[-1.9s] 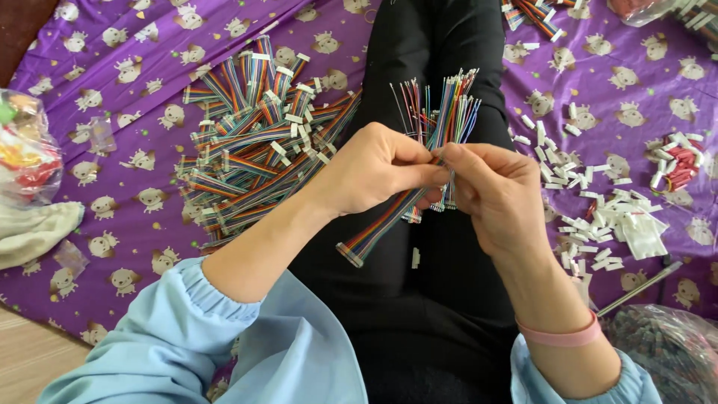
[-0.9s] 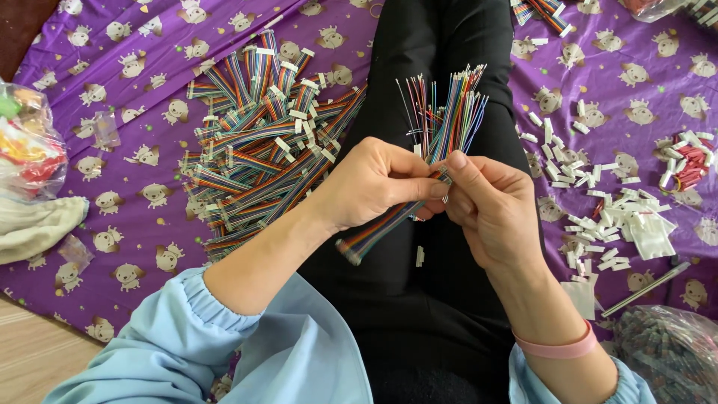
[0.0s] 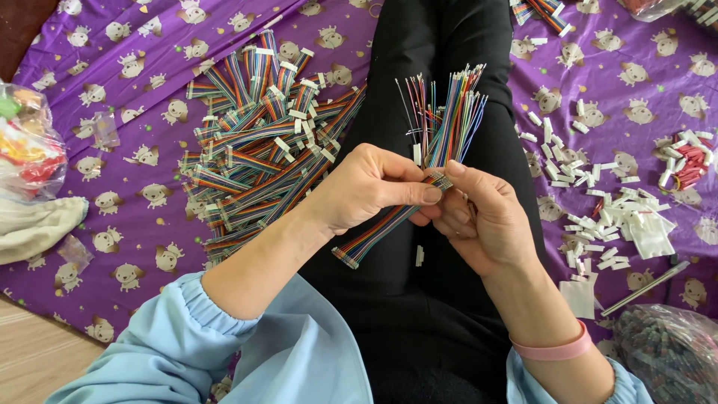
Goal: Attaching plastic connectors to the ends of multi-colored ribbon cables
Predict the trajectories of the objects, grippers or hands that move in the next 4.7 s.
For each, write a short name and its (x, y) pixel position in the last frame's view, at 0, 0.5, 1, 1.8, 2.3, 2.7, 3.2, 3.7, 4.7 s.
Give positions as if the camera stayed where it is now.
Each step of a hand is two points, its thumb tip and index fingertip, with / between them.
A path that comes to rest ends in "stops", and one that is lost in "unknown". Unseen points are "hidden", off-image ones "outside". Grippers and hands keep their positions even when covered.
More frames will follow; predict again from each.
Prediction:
rainbow ribbon cable: (392, 219) (390, 223) (392, 221) (382, 223) (377, 229) (360, 225) (353, 223) (347, 225) (343, 235)
white plastic connector: hidden hidden hidden hidden (421, 195) (437, 206) (432, 218) (426, 218) (417, 219)
left hand: (444, 197)/(440, 196) (441, 199)/(438, 198) (439, 194)/(442, 194) (430, 206)/(432, 209) (427, 223)/(428, 223) (416, 227)/(419, 226) (412, 230)/(414, 229) (405, 233)/(409, 230) (406, 229)/(408, 235)
right hand: (453, 166)/(434, 185) (451, 176)/(429, 187) (446, 160)/(431, 164) (444, 187)/(435, 174) (432, 197)/(418, 180) (442, 209)/(432, 201) (440, 217)/(426, 207) (433, 219)/(425, 205) (413, 222)/(414, 208)

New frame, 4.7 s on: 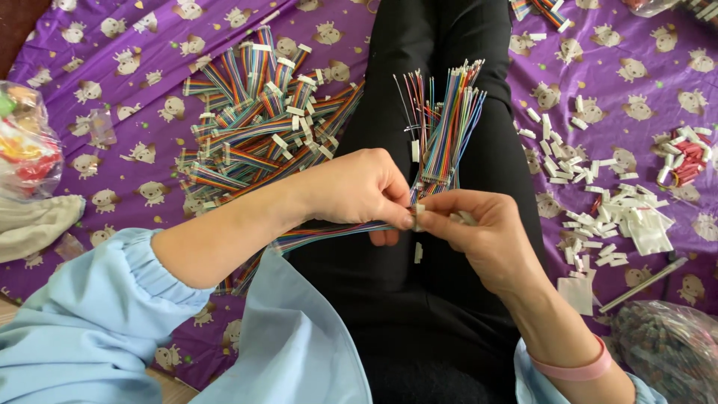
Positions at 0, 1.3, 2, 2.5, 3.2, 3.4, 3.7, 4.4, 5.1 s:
rainbow ribbon cable: (346, 230) (377, 207) (266, 176) stops
rainbow ribbon cable: hidden hidden (445, 140) (445, 129) (453, 116) (441, 109) (428, 122) (414, 197) (403, 197)
white plastic connector: (420, 214) (428, 203) (306, 164) stops
left hand: (409, 225)/(410, 231) (411, 203)/(398, 220) (410, 188)/(409, 189) (423, 178)/(417, 183) (439, 172)/(440, 166) (447, 172)/(451, 176) (449, 143)/(450, 149) (464, 149)/(461, 154) (462, 158)/(460, 160)
right hand: (415, 217)/(416, 204) (425, 201)/(425, 195) (437, 181)/(451, 183) (438, 171)/(442, 173) (438, 185)/(437, 204) (429, 191)/(427, 202) (424, 201)/(423, 206) (477, 120)/(458, 126) (480, 128)/(460, 137)

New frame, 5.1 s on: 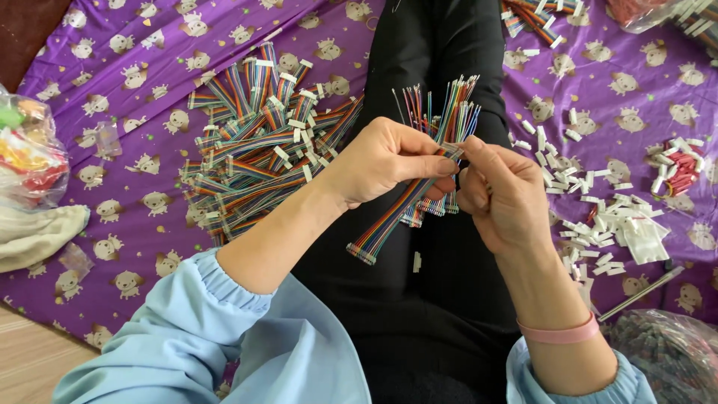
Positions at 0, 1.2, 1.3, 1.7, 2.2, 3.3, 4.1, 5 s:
rainbow ribbon cable: (402, 206) (396, 220) (397, 217) (378, 213) (380, 222) (356, 217) (352, 215) (347, 223)
left hand: (458, 168)/(456, 170) (447, 195)/(447, 194) (451, 193)/(446, 193) (433, 187)/(434, 191) (432, 209)/(435, 211) (418, 221)/(417, 221) (413, 226)/(413, 227) (409, 230)/(410, 230)
right hand: (475, 140)/(457, 148) (448, 157)/(439, 163) (453, 156)/(445, 158) (456, 179)/(438, 160) (453, 181)/(435, 167) (438, 215)/(430, 202) (438, 222)/(430, 203) (430, 223)/(424, 208)

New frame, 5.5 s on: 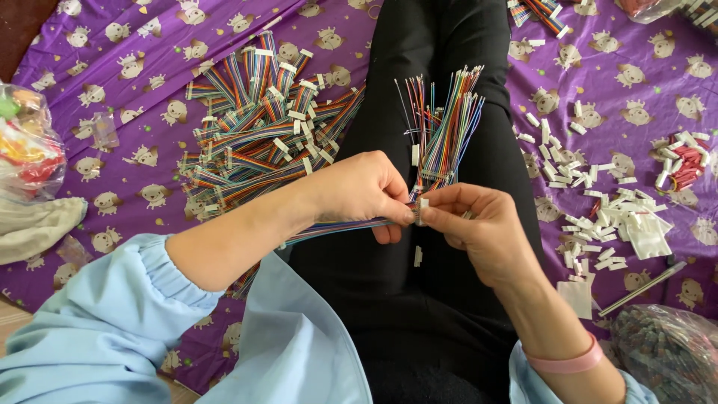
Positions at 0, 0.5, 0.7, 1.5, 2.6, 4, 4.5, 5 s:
rainbow ribbon cable: (346, 227) (352, 220) (352, 220) (375, 206) hidden (260, 203) stops
rainbow ribbon cable: hidden hidden hidden hidden (442, 148) (415, 121) (394, 152) (413, 187)
white plastic connector: (423, 210) (428, 211) (424, 211) (429, 201) hidden (296, 180) stops
left hand: (411, 222)/(411, 226) (405, 216)/(408, 230) (407, 213)/(400, 233) (408, 200)/(393, 210) (374, 182)/(375, 173) (448, 166)/(450, 161) (382, 79)/(398, 84) (422, 121)/(437, 123)
right hand: (421, 214)/(425, 201) (420, 217)/(426, 203) (418, 216)/(421, 204) (425, 201)/(429, 191) (425, 182)/(460, 181) (424, 196)/(431, 228) (412, 218)/(428, 252) unknown

